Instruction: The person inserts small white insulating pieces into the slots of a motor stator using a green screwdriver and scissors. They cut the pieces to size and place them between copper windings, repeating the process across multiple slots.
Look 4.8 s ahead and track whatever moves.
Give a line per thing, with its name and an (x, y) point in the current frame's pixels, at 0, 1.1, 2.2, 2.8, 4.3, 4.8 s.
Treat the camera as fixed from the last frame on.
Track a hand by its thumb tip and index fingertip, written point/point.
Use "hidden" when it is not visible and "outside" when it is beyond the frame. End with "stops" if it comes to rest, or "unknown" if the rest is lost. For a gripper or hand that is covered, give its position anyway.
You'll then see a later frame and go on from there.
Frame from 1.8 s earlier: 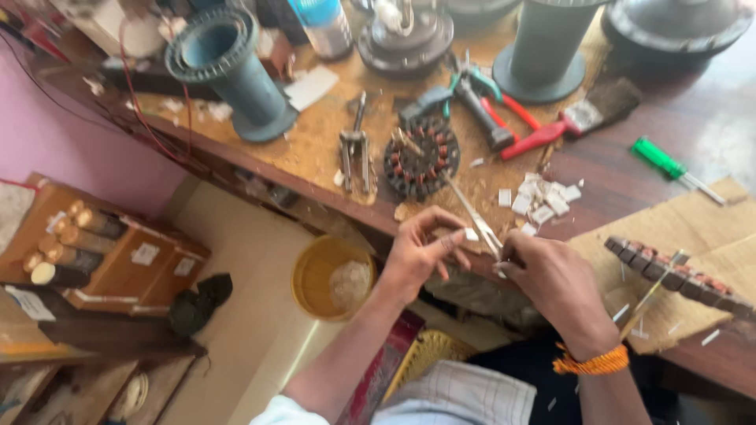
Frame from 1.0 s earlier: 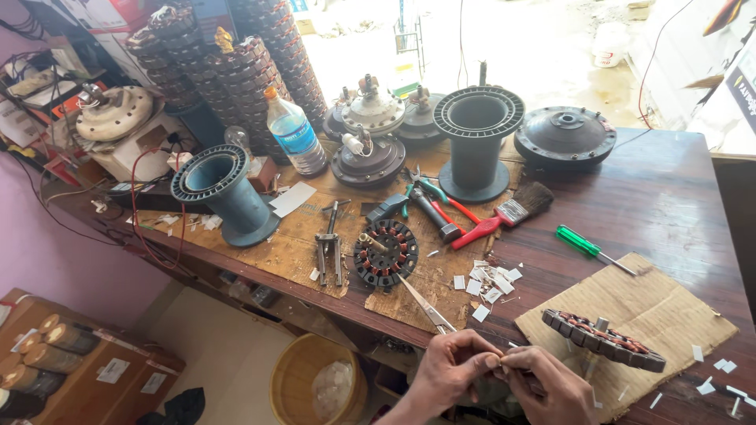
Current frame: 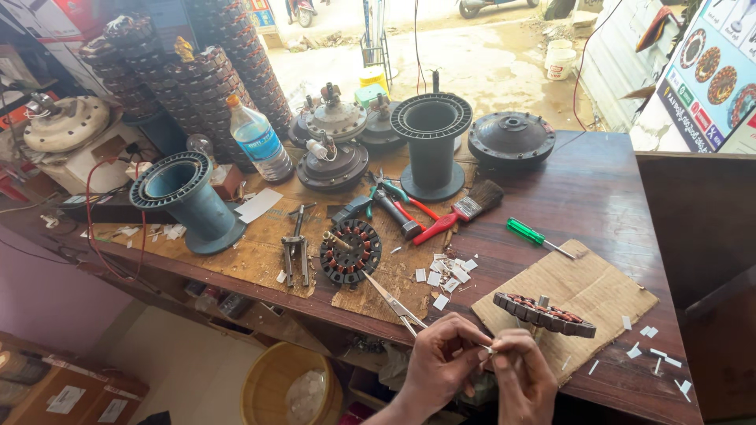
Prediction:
small white insulating piece: (489, 349) hidden (516, 384) (561, 389) (562, 320) (557, 336)
left hand: (489, 353)/(489, 344) (494, 359)/(494, 355) (512, 389)/(519, 367) (545, 383)/(560, 353) (550, 311)/(563, 281) (551, 318)/(569, 289)
right hand: (502, 351)/(500, 342) (498, 364)/(507, 357) (526, 384)/(520, 382) (577, 390)/(570, 382) (565, 319)/(577, 321) (556, 330)/(574, 334)

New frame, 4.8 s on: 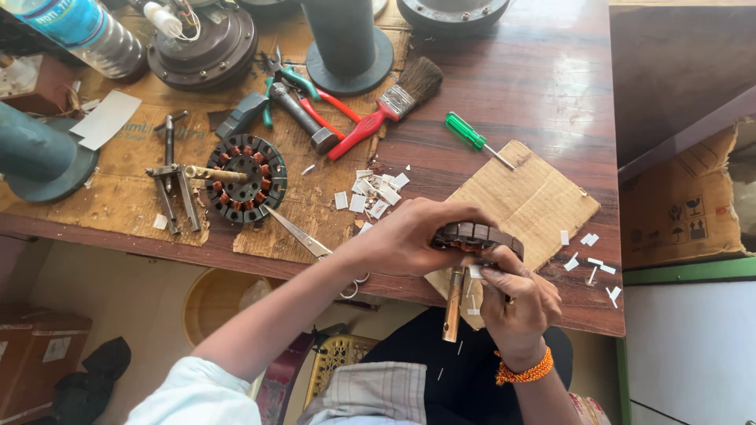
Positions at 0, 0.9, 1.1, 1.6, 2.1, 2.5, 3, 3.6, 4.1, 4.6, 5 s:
copper-wound motor stator with shaft: (470, 240) (477, 246) (484, 246) (489, 256) (495, 258) (498, 258) (497, 257) (499, 255) (489, 264) (473, 265) (474, 279)
small white insulating piece: (476, 272) (519, 262) (511, 263) (513, 267) (509, 265) hidden hidden hidden hidden hidden hidden
left hand: (469, 263)/(493, 225) (490, 268)/(481, 249) (493, 268)/(485, 251) (494, 276)/(476, 257) (495, 277)/(476, 254) (495, 273)/(476, 255) (498, 272)/(477, 254) (491, 272)/(475, 254) (466, 283)/(474, 262) (455, 296)/(455, 233) (461, 296)/(446, 256)
right hand: (476, 263)/(494, 270) (517, 259)/(536, 267) (515, 263)/(523, 267) (516, 267)/(529, 268) (510, 273)/(514, 267) (505, 273)/(512, 269) (504, 268)/(506, 263) (511, 273)/(499, 259) (481, 282)/(485, 282) (471, 275)/(492, 244) (462, 294)/(486, 258)

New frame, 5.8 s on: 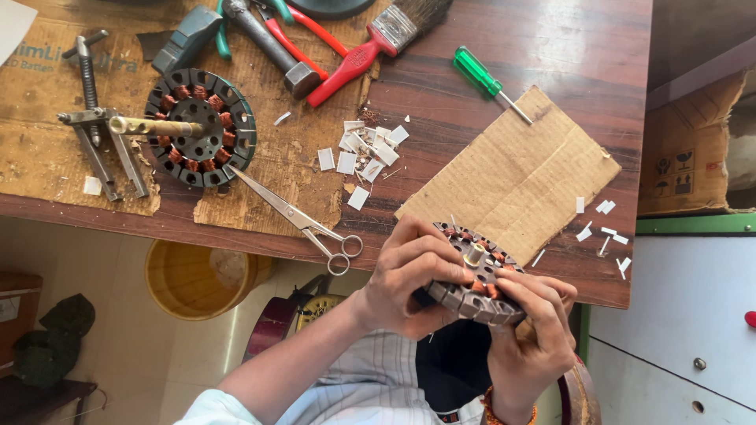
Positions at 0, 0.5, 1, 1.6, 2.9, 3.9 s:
copper-wound motor stator with shaft: (471, 274) (471, 267) (469, 270) (466, 265) (505, 236) (510, 220)
green-handled screwdriver: (493, 86) (493, 86) (493, 86) (493, 86) (528, 85) (684, 302)
left hand: (469, 307)/(466, 276) (465, 300)/(461, 266) (473, 301)/(457, 249) (472, 291)/(445, 251) (500, 284)/(494, 242) (514, 257)/(502, 221)
right hand: (476, 294)/(502, 280) (482, 286)/(512, 264) (480, 284)/(512, 252) (489, 287)/(521, 248) (517, 97)/(523, 53) (694, 307)/(717, 291)

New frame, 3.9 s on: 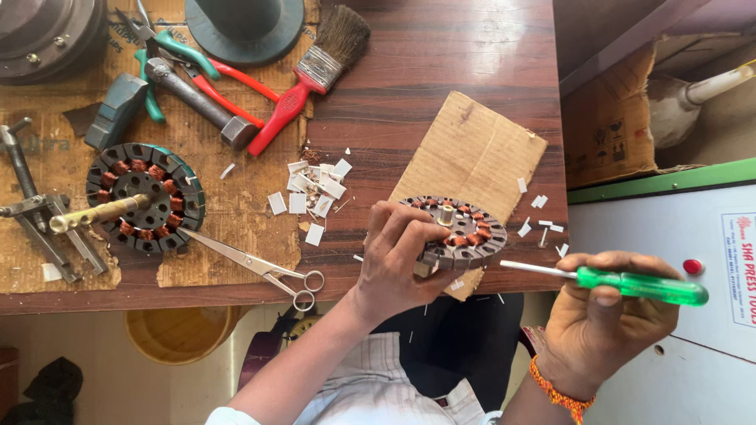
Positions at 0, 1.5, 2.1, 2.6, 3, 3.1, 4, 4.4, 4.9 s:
copper-wound motor stator with shaft: (450, 230) (447, 232) (444, 235) (444, 241) (440, 234) (440, 230) (435, 206) (441, 224) (439, 226)
green-handled screwdriver: (602, 280) (502, 268) (607, 340) (543, 280) (525, 272) (523, 259) (509, 257) (568, 246) (557, 255)
left hand: (461, 263)/(442, 235) (459, 262)/(434, 237) (443, 258)/(455, 231) (449, 260)/(441, 225) (444, 251)/(437, 216) (447, 249)/(442, 207) (435, 221)/(432, 179) (440, 240)/(438, 198) (437, 245)/(439, 202)
right hand: (606, 286)/(626, 266) (479, 267)/(505, 242) (603, 339)/(617, 323) (530, 279)/(552, 258) (509, 264)/(531, 243) (510, 254)/(530, 223) (493, 262)/(514, 231) (562, 242)/(700, 236) (550, 254)/(664, 238)

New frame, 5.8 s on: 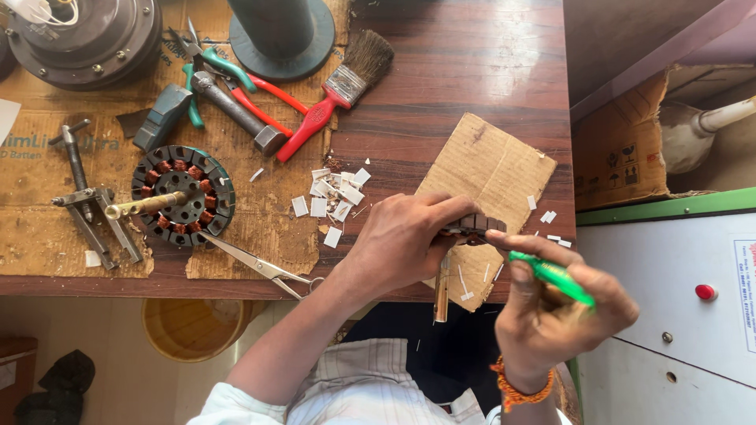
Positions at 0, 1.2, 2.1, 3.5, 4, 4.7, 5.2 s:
steel scissors: (263, 268) (263, 268) (263, 268) (263, 268) (237, 261) (269, 259) (269, 234)
copper-wound motor stator with shaft: (456, 227) (455, 231) (448, 216) (448, 215) (452, 215) (454, 211) (442, 216)
green-handled screwdriver: (539, 267) (555, 258) (530, 257) (462, 160) stops
left hand: (450, 240)/(472, 209) (455, 243)/(469, 214) (449, 232)/(453, 202) (431, 240)/(450, 208) (298, 228)/(296, 228) (324, 295)/(306, 300) (314, 231)/(309, 230)
right hand: (522, 256)/(584, 265) (541, 256)/(586, 220) (522, 259)/(568, 226) (512, 181)/(511, 161) (473, 246)/(475, 206) (470, 235)/(477, 200) (461, 243)/(462, 205)

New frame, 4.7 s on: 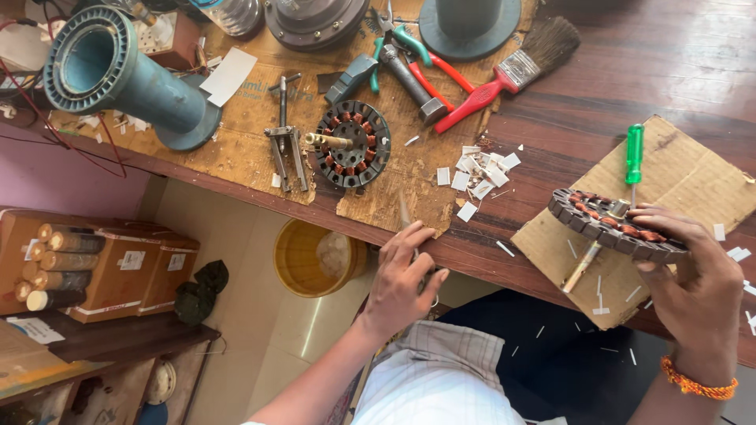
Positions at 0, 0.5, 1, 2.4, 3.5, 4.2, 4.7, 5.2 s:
steel scissors: (409, 227) (417, 200) (415, 213) stops
copper-wound motor stator with shaft: (614, 224) (601, 227) (617, 229) (611, 242) stops
small white insulating piece: (443, 176) (443, 176) (443, 176) (443, 176) (447, 185) (455, 238) (510, 297) (578, 329)
left hand: (445, 275)/(428, 273) (456, 211)/(453, 208) (581, 249)/(626, 218) (588, 251)/(608, 225) (446, 192)/(443, 174) (463, 217)/(468, 194) (516, 267)/(522, 228) (556, 324)/(559, 315)
right hand: (627, 254)/(647, 219) (612, 261)/(627, 219) (618, 259)/(632, 207) (606, 257)/(642, 221) (650, 276)/(672, 261) (571, 325)/(575, 311) (511, 304)/(514, 288) (581, 330)/(582, 318)

